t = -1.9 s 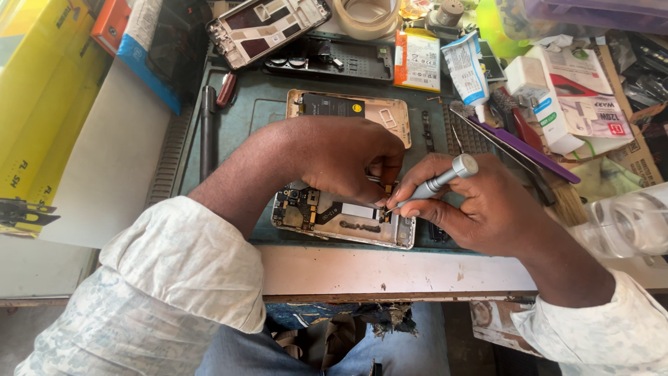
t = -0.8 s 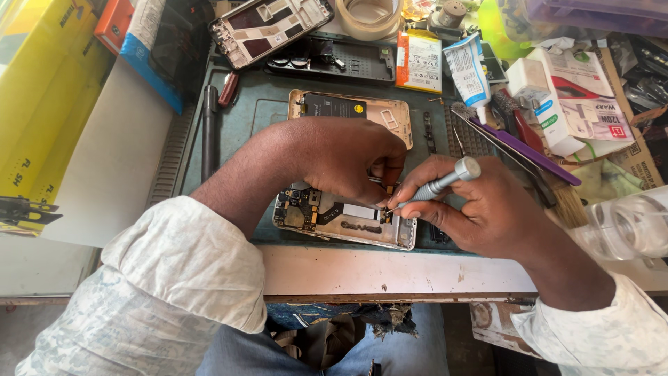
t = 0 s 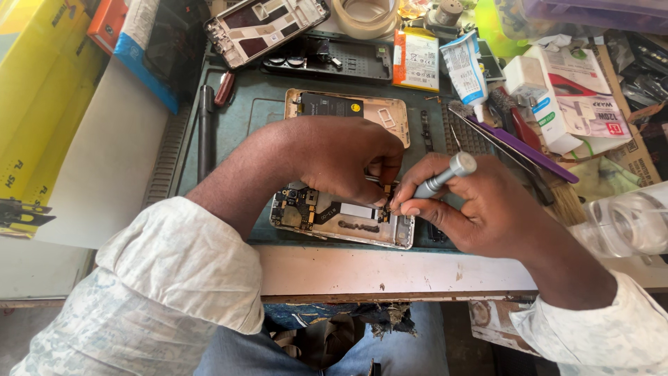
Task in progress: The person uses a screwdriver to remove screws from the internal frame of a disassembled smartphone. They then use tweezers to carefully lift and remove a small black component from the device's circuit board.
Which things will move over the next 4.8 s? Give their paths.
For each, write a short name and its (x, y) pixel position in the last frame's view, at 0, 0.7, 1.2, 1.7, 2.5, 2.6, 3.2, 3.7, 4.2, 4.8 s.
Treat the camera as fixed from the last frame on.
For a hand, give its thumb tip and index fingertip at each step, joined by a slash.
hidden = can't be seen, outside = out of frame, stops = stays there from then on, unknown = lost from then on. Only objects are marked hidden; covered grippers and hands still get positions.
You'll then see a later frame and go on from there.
grey precision screwdriver: (436, 183) (437, 188) (438, 190) (437, 193) (481, 157) (475, 165) (456, 183) (450, 185) (447, 193) (455, 180)
opened smartphone frame with circuit board: (342, 217) (344, 217) (344, 216) (343, 216) (346, 212) (345, 212) (344, 212) (342, 210) (342, 207) (343, 203)
left hand: (377, 206)/(380, 182) (379, 208)/(381, 182) (380, 208)/(380, 182) (379, 209)/(380, 181) (394, 212)/(379, 183) (396, 205)/(381, 177) (397, 194)/(386, 178) (406, 198)/(378, 181) (402, 190)/(379, 178) (410, 198)/(401, 183)
right hand: (405, 208)/(405, 204) (405, 213)/(403, 201) (403, 214)/(403, 203) (401, 217)/(404, 202) (457, 166)/(455, 177) (452, 175)/(448, 182) (422, 208)/(435, 194) (420, 208)/(430, 193) (416, 217)/(421, 210) (433, 189)/(455, 214)

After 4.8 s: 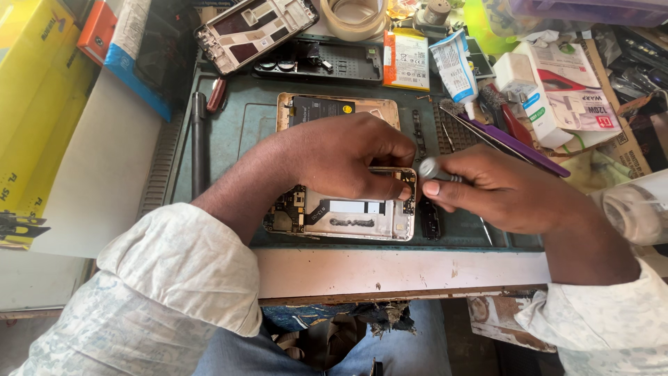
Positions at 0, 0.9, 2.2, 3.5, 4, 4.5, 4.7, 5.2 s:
grey precision screwdriver: (451, 179) (456, 172) (472, 190) (471, 170) (451, 169) (441, 175) (440, 178) (437, 186)
opened smartphone frame with circuit board: (340, 205) (340, 204) (323, 199) (332, 202) stops
small black plastic phone component: (430, 216) (430, 216) (430, 216) (426, 203) (394, 198) (389, 201) stops
left hand: (406, 197)/(397, 183) (406, 203)/(412, 196) (384, 197)/(373, 174) (399, 181)/(375, 179) (393, 181)/(381, 179) (392, 179)/(383, 179) (390, 177)/(388, 171) (385, 176)/(389, 167)
right hand: (429, 189)/(452, 212) (434, 182)/(428, 199) (445, 211)/(417, 184) (436, 195)/(427, 172) (416, 190)/(412, 163) (406, 197)/(402, 169) (404, 200)/(400, 173) (400, 201)/(398, 173)

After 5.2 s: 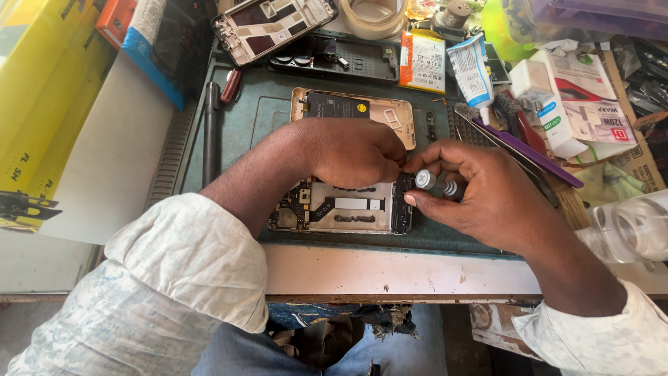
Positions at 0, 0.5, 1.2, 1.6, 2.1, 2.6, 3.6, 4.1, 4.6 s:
grey precision screwdriver: (448, 188) (445, 187) (456, 173) (466, 181) (467, 180) (486, 162) (503, 160) (496, 161) (499, 170)
opened smartphone frame with circuit board: (339, 202) (337, 201) (339, 198) (345, 182) (347, 183) (359, 172) (377, 163) (380, 168) (368, 163)
small black plastic phone component: (402, 204) (400, 205) (403, 203) (409, 169) (411, 169) (423, 143) (437, 124) (434, 126) (426, 124)
left hand: (395, 176)/(398, 167) (400, 191)/(395, 177) (405, 187)/(394, 178) (407, 154)/(397, 149) (412, 153)/(400, 150) (417, 126)/(406, 127) (431, 110)/(430, 102) (435, 122)/(437, 118) (427, 117)/(441, 103)
right hand: (410, 201)/(408, 173) (409, 199)/(409, 164) (417, 179)/(415, 167) (424, 189)/(411, 174) (427, 187)/(415, 180) (442, 161)/(434, 140) (463, 140)/(451, 139) (453, 150)/(448, 156) (451, 161)/(437, 152)

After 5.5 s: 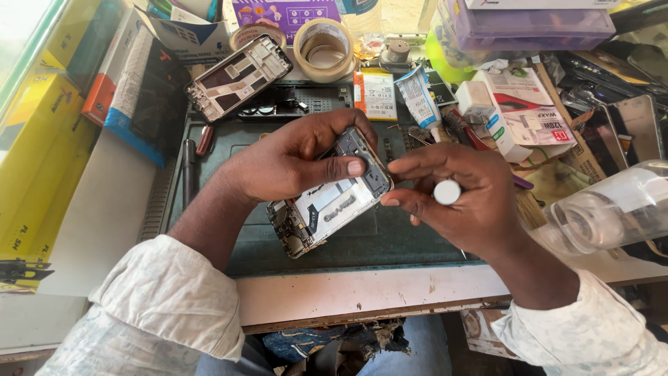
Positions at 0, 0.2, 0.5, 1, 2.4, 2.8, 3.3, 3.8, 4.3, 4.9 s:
grey precision screwdriver: (449, 196) (457, 193) (446, 194) (437, 193) (447, 199) (463, 202) (448, 251) (436, 247) (433, 249) (447, 240)
opened smartphone frame with circuit board: (331, 195) (329, 196) (326, 198) (326, 203) (343, 171) (381, 176) (371, 197) (370, 196) (383, 195) (388, 190)
small black plastic phone component: (367, 167) (370, 168) (371, 170) (372, 177) (373, 133) (392, 161) (379, 201) (376, 200) (388, 196) (397, 190)
left hand: (364, 169)/(374, 156) (370, 176)/(378, 159) (373, 179)/(378, 159) (376, 190)/(385, 170) (376, 143)/(378, 123) (395, 180)/(386, 171) (371, 214)/(381, 197) (370, 213)/(383, 199) (383, 194)/(387, 198) (393, 194)/(394, 189)
right hand: (393, 200)/(397, 169) (403, 192)/(396, 174) (404, 189)/(404, 184) (400, 189)/(406, 186) (405, 189)/(406, 181) (422, 182)/(437, 183) (395, 232)/(423, 219) (392, 234)/(416, 222) (400, 225)/(419, 221) (404, 213)/(428, 217)

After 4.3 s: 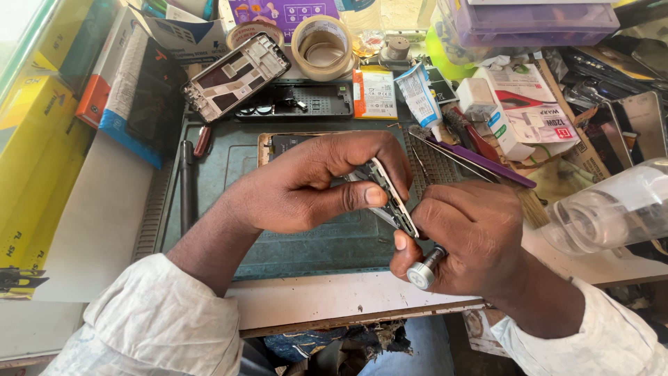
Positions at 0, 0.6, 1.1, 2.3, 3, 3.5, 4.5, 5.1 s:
grey precision screwdriver: (435, 255) (451, 245) (455, 250) (466, 214) (434, 179) (439, 170) (433, 205) (391, 218)
opened smartphone frame with circuit board: (384, 198) (390, 193) (387, 193) (388, 170) (338, 198) (337, 198) (327, 186) (378, 176)
small black plastic phone component: (389, 200) (398, 193) (396, 196) (401, 166) (375, 150) (378, 159) (369, 153) (395, 173)
left hand: (384, 200)/(388, 203) (394, 198)/(396, 193) (394, 203)/(397, 196) (398, 165)/(399, 158) (376, 150)/(366, 147) (376, 152)/(362, 148) (373, 143)/(364, 132) (396, 178)/(394, 157)
right hand: (401, 229)/(421, 225) (406, 217)/(431, 222) (407, 227)/(433, 226) (418, 196)/(440, 184) (385, 176)/(401, 156) (402, 157)/(404, 157) (417, 233)/(410, 216) (400, 212)/(433, 188)

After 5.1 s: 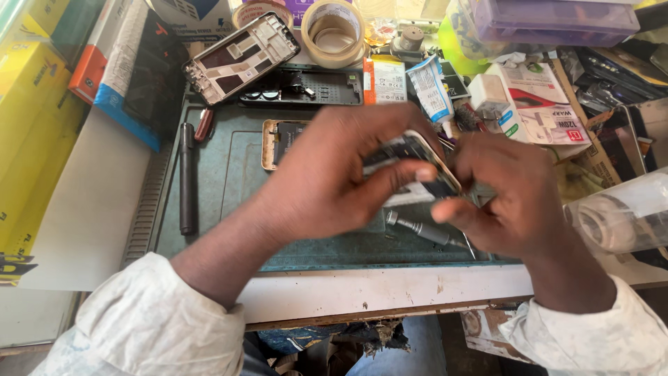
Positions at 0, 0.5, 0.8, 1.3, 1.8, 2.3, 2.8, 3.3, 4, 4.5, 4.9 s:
opened smartphone frame with circuit board: (407, 172) (412, 177) (408, 174) (367, 168) (363, 166) (366, 166) (364, 165) (361, 168) (364, 178) stops
small black plastic phone component: (426, 169) (428, 174) (430, 168) (411, 129) (415, 123) (428, 111) (444, 109) (426, 114) (409, 129) (406, 134) (406, 135)
left hand: (428, 175)/(426, 152) (427, 189)/(430, 168) (432, 165)/(420, 143) (391, 141)/(390, 115) (393, 135)/(383, 107) (394, 108)/(378, 127) (389, 106)/(371, 129) (386, 109)/(370, 130) (386, 129)/(380, 121) (382, 131)/(383, 124) (382, 132)/(390, 114)
right hand: (422, 210)/(455, 187) (417, 201)/(455, 200) (419, 187)/(451, 183) (411, 156)/(433, 132) (427, 148)/(429, 128) (447, 141)/(437, 125) (465, 135)/(447, 122) (440, 147)/(438, 126) (415, 161)/(422, 127) (410, 165)/(416, 131) (408, 165)/(410, 128)

